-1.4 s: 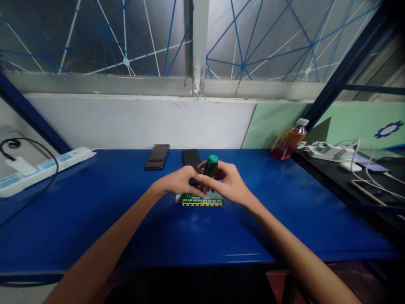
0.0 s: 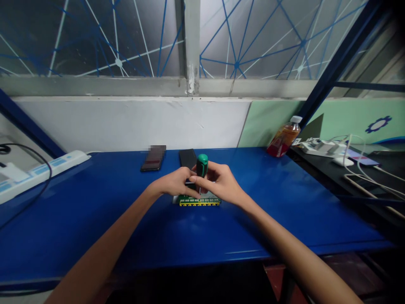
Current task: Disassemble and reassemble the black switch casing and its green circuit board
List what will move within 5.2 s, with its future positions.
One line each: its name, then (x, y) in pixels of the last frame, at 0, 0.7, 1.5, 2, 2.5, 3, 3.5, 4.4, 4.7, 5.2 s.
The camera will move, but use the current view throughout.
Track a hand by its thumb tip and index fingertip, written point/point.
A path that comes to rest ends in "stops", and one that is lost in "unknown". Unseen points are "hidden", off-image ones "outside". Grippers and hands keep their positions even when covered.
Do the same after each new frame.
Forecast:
green and black screwdriver: (202, 168) (203, 167) (209, 162) (242, 142) (212, 154) (190, 158) (189, 161) (189, 162) (186, 161) (185, 160)
left hand: (200, 198)/(199, 194) (202, 196)/(203, 194) (202, 195)/(204, 194) (217, 175)/(222, 169) (202, 173)/(208, 173) (187, 181)/(191, 181) (183, 182)/(189, 185) (183, 182)/(189, 184) stops
right hand: (193, 181)/(193, 174) (194, 178)/(195, 173) (200, 169)/(203, 169) (232, 142)/(233, 145) (205, 156)/(210, 161) (180, 164)/(188, 168) (179, 168)/(188, 171) (179, 168)/(189, 171) (178, 168)/(186, 170) (178, 171)/(182, 171)

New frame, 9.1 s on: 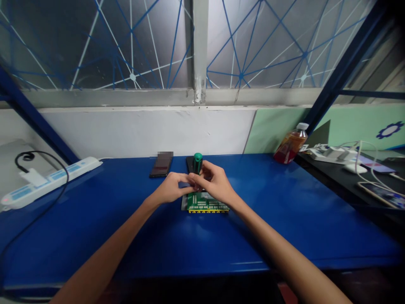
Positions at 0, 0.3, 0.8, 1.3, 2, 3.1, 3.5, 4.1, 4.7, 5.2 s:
green and black screwdriver: (197, 167) (198, 166) (197, 166) (201, 167) (207, 162) (249, 145) (236, 171) (232, 177) hidden hidden
green circuit board with yellow ports: (208, 202) (208, 202) (208, 202) (208, 202) (208, 202) (208, 202) (209, 200) (211, 201) (203, 183) (201, 180)
left hand: (196, 189)/(198, 190) (195, 190)/(198, 190) (196, 191)/(198, 191) (196, 190)/(199, 191) (196, 192)/(199, 192) (218, 183)/(221, 183) (206, 221)/(208, 195) (212, 216)/(210, 195) (204, 192)/(203, 173) (201, 189)/(202, 171)
right hand: (192, 175)/(200, 177) (191, 175)/(201, 178) (192, 175)/(199, 177) (193, 174)/(193, 172) (199, 165)/(203, 169) (241, 144)/(243, 149) (233, 174)/(234, 166) (231, 168)/(236, 165) (214, 184)/(216, 171) (211, 189)/(215, 170)

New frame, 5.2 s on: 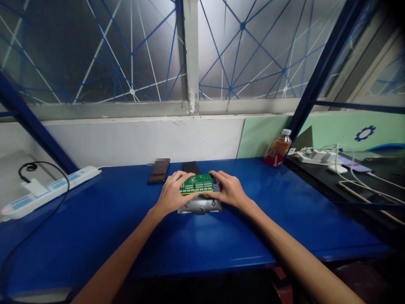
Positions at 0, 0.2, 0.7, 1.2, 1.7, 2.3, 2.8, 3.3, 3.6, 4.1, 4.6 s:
green circuit board with yellow ports: (196, 184) (196, 182) (199, 175) (201, 173) (201, 174) (201, 175) (198, 180) (196, 178) (199, 180) (201, 180) (197, 177)
left hand: (196, 192)/(196, 175) (193, 189)/(194, 170) (189, 183)/(186, 167) (188, 182)/(184, 163) (191, 184)/(185, 167) (189, 179)/(187, 188) (185, 173)/(180, 194) (184, 171)/(172, 188) (185, 173)/(175, 190) (187, 175)/(178, 192) (185, 171)/(184, 189)
right hand: (205, 192)/(209, 175) (207, 190)/(210, 172) (211, 186)/(214, 165) (213, 183)/(216, 163) (212, 183)/(215, 163) (215, 176)/(213, 172) (216, 175)/(211, 178) (215, 173)/(218, 186) (216, 173)/(220, 186) (217, 172)/(223, 186) (218, 171)/(221, 183)

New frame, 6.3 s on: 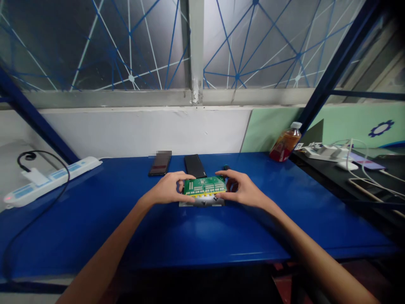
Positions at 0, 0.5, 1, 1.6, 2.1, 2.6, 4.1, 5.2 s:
green and black screwdriver: (227, 170) (227, 170) (227, 170) (227, 170) (227, 170) (230, 173) (234, 158) (226, 158)
green circuit board with yellow ports: (204, 187) (203, 197) (204, 200) (205, 198) (205, 198) stops
left hand: (192, 199)/(196, 180) (194, 213)/(197, 191) (196, 217)/(198, 193) (197, 212)/(201, 187) (201, 211)/(203, 191) (200, 212)/(203, 191) (205, 205)/(206, 188) (205, 191)/(206, 191)
right hand: (218, 195)/(215, 175) (218, 210)/(217, 190) (219, 213)/(216, 192) (218, 210)/(216, 188) (223, 168)/(227, 165) (225, 173)/(229, 170) (230, 153)/(232, 150) (227, 154)/(227, 153)

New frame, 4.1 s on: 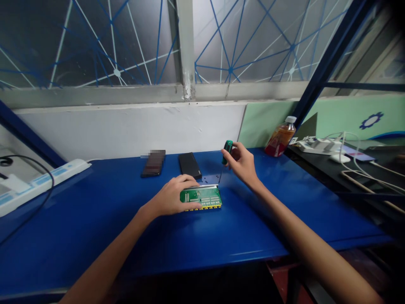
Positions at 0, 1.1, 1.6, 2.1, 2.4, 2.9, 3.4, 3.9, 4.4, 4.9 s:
green and black screwdriver: (226, 157) (216, 160) (216, 160) (205, 170) (204, 172) (201, 172) (198, 171) (200, 173) stops
left hand: (200, 206)/(201, 187) (199, 191)/(201, 191) (201, 188)/(201, 189) (201, 198)/(205, 196) stops
right hand: (224, 151)/(226, 147) (221, 152)/(221, 151) (219, 155)/(224, 151) (205, 176)/(207, 160) (204, 179)/(206, 161) (200, 182)/(202, 163) (203, 180)/(200, 161) (200, 184)/(200, 162) (202, 185)/(198, 164) (199, 187)/(198, 166)

